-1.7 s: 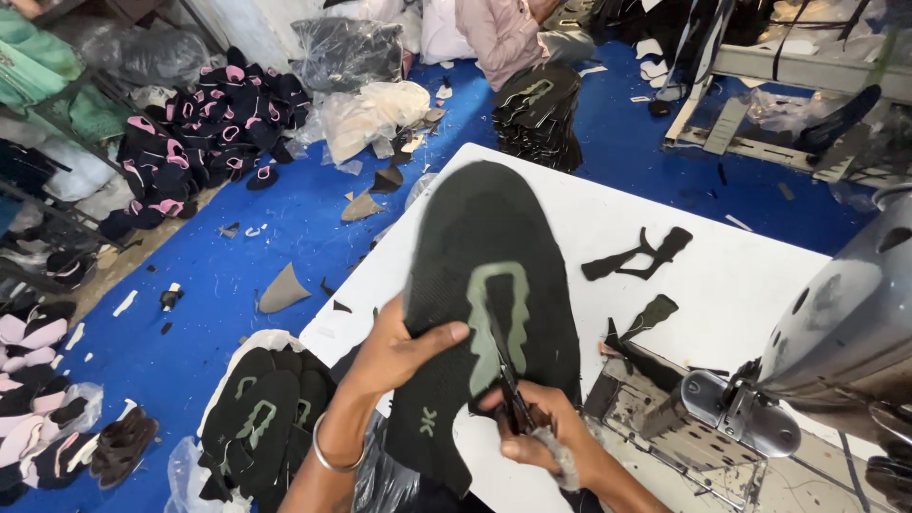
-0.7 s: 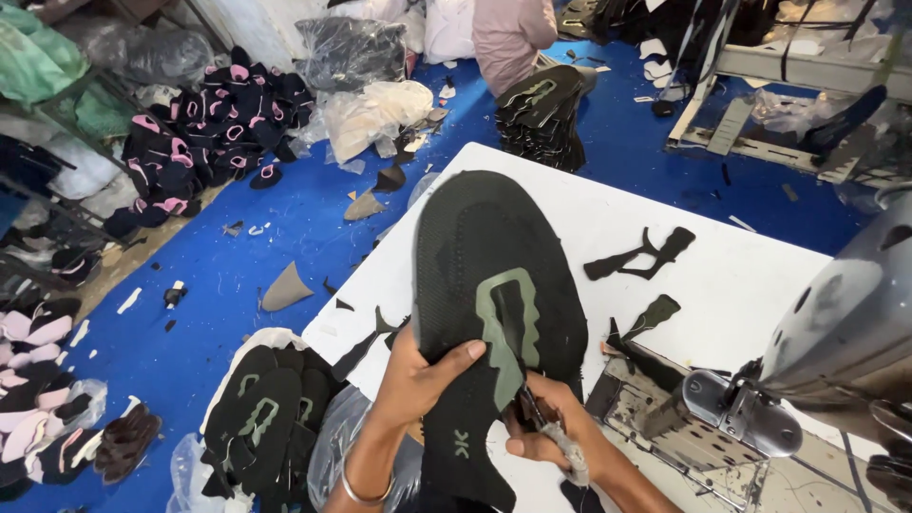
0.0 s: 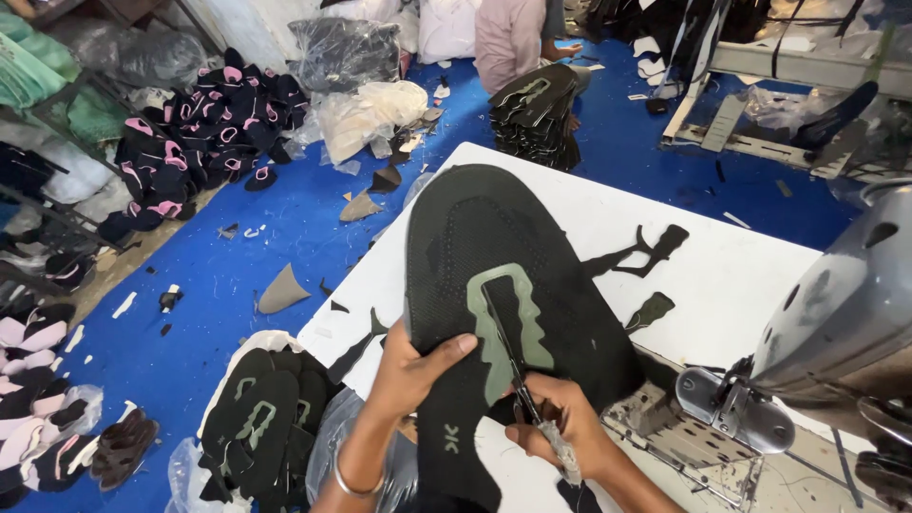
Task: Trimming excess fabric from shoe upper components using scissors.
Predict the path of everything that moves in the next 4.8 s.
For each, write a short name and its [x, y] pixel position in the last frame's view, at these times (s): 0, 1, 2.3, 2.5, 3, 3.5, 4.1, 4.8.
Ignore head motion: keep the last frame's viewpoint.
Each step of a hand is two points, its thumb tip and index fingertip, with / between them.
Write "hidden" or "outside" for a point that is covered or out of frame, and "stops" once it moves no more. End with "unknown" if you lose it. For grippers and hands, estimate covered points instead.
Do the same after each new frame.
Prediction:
metal scissors with wrapped handle: [523, 395] [522, 389] [556, 400] [542, 396] [544, 403] [541, 388] [550, 343] [547, 327]
black shoe upper with green trim: [499, 306] [501, 315] [515, 314] [512, 315] [511, 333] [507, 334] [508, 337] [517, 318]
left hand: [471, 340]/[469, 316] [473, 345]/[473, 314] [487, 331]/[478, 288] [478, 329]/[478, 293] [487, 313]/[474, 269] [480, 322]/[468, 280] [486, 343]/[487, 302] [478, 357]/[489, 325]
right hand: [509, 433]/[510, 412] [505, 431]/[516, 417] [527, 417]/[519, 397] [520, 425]/[510, 404] [522, 436]/[504, 382] [521, 435]/[507, 390] [578, 410]/[560, 375] [536, 436]/[527, 398]

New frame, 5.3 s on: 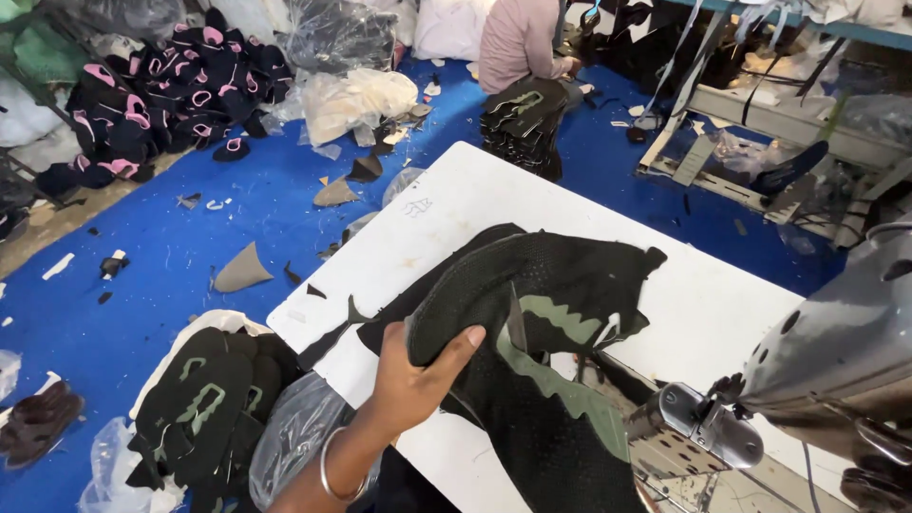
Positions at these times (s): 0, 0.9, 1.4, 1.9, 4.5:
metal scissors with wrapped handle: [519, 331] [472, 343] [487, 350] [460, 360] [488, 345]
black shoe upper with green trim: [530, 339] [496, 337] [496, 357] [476, 354] [487, 348]
left hand: [477, 333]/[477, 327] [409, 320]/[407, 276] [435, 355]/[429, 312] [416, 364]/[428, 326] [458, 356]/[456, 339]
right hand: [559, 497]/[557, 469] [496, 445]/[501, 425] [491, 466]/[502, 434] [491, 465]/[494, 440] outside/[507, 495]

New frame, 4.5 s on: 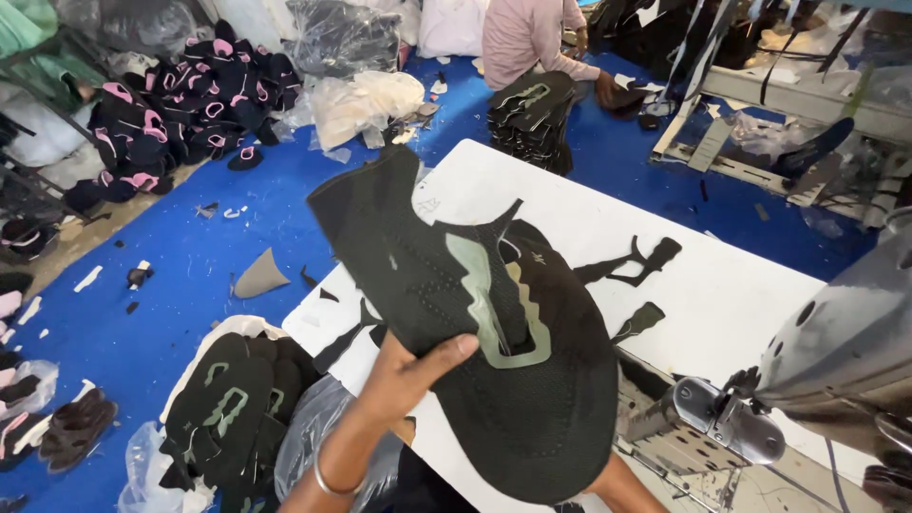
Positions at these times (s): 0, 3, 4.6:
metal scissors with wrapped handle: [502, 335] [529, 322] [517, 329]
black shoe upper with green trim: [499, 335] [519, 350] [514, 364]
left hand: [470, 343]/[468, 327] [480, 350]/[482, 333] [461, 347]/[456, 311]
right hand: outside/[522, 481] [566, 496]/[560, 460] [557, 467]/[549, 444]

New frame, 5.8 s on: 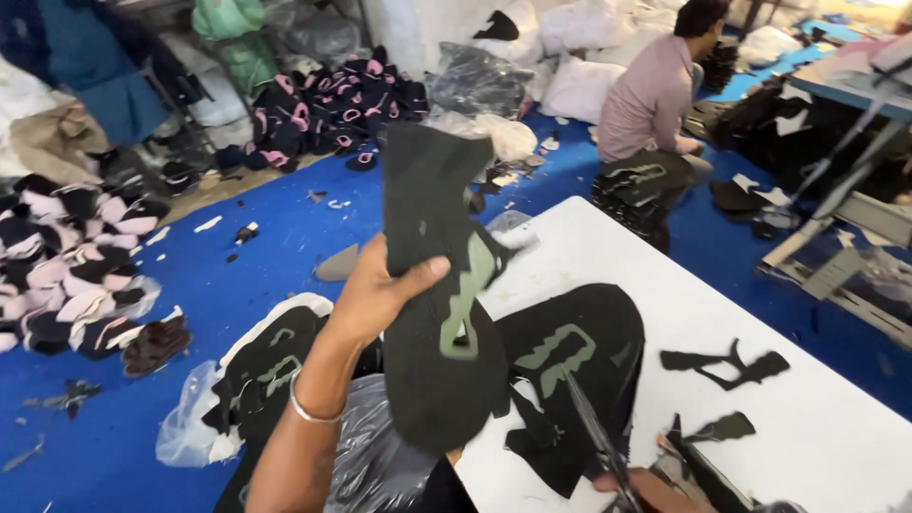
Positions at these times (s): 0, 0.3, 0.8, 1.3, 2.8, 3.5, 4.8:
metal scissors with wrapped handle: [606, 449] [594, 424] [613, 449] [617, 431] [599, 435] [598, 407] [608, 435]
black shoe upper with green trim: [445, 299] [517, 377] [546, 373] [573, 399] [556, 433] [221, 273] [323, 375]
left hand: [446, 265]/[444, 237] [518, 326]/[523, 285] [545, 340]/[550, 296] [562, 363]/[567, 327] [547, 410]/[548, 401] [201, 274]/[157, 272] [548, 340]/[526, 312]
right hand: outside/[604, 487] [603, 501]/[579, 454] outside/[596, 480] [603, 499]/[603, 451] [591, 487]/[597, 448] [581, 450]/[602, 429] [584, 452]/[601, 439]

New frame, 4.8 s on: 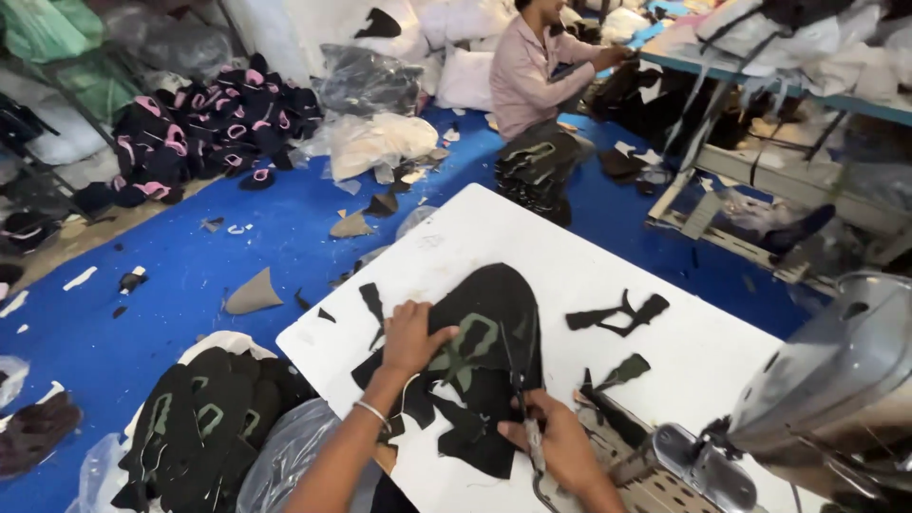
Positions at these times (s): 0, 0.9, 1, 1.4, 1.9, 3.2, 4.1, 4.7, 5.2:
metal scissors with wrapped handle: [522, 403] [578, 377] [576, 380] [541, 400] [527, 385] [514, 377] [519, 395] [519, 406] [530, 408]
black shoe upper with green trim: [473, 346] [430, 252] [350, 240] [393, 249] [479, 314] [477, 319] [473, 327] [477, 335] [476, 338]
left hand: [457, 326]/[433, 303] [396, 302]/[385, 295] [363, 298]/[360, 300] [405, 323]/[393, 291] [487, 379]/[486, 378] [480, 373]/[481, 357] [479, 385]/[477, 373] [478, 394]/[478, 371] [475, 395]/[483, 380]
right hand: [502, 425]/[517, 409] [536, 406]/[564, 367] [534, 410]/[561, 369] [533, 457]/[518, 410] [528, 472]/[533, 429] [520, 473]/[524, 464] [528, 485]/[526, 424] [516, 483]/[513, 451] [531, 477]/[517, 442]

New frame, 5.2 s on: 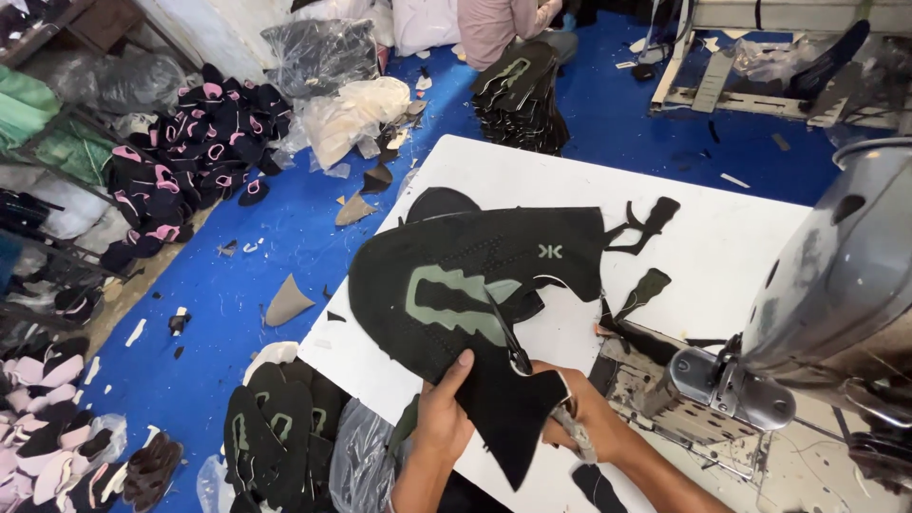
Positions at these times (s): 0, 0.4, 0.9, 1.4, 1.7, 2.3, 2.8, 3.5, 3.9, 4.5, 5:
metal scissors with wrapped handle: [519, 356] [514, 347] [518, 353] [518, 368] [519, 368] [516, 379] [499, 385] [501, 389] [509, 386] [519, 392] [523, 392]
black shoe upper with green trim: [449, 302] [433, 308] [446, 314] [449, 304] [452, 310] [451, 312] [459, 307] [463, 318] [473, 319] [479, 318] [480, 321]
left hand: [465, 357]/[472, 339] [464, 360]/[465, 346] [473, 369]/[470, 352] [454, 363]/[453, 339] [459, 365]/[455, 337] [444, 368]/[443, 338] [429, 332]/[423, 299] [439, 352]/[437, 324] [445, 349]/[445, 323] [462, 357]/[461, 343] [464, 361]/[466, 349]
right hand: [531, 424]/[515, 392] [542, 418]/[527, 363] [537, 407]/[520, 366] [538, 440]/[509, 379] [525, 420]/[505, 392] [524, 437]/[503, 394] [508, 451]/[479, 406] [500, 450]/[485, 408] [506, 443]/[496, 411] [510, 440]/[519, 420] [512, 434]/[526, 420]

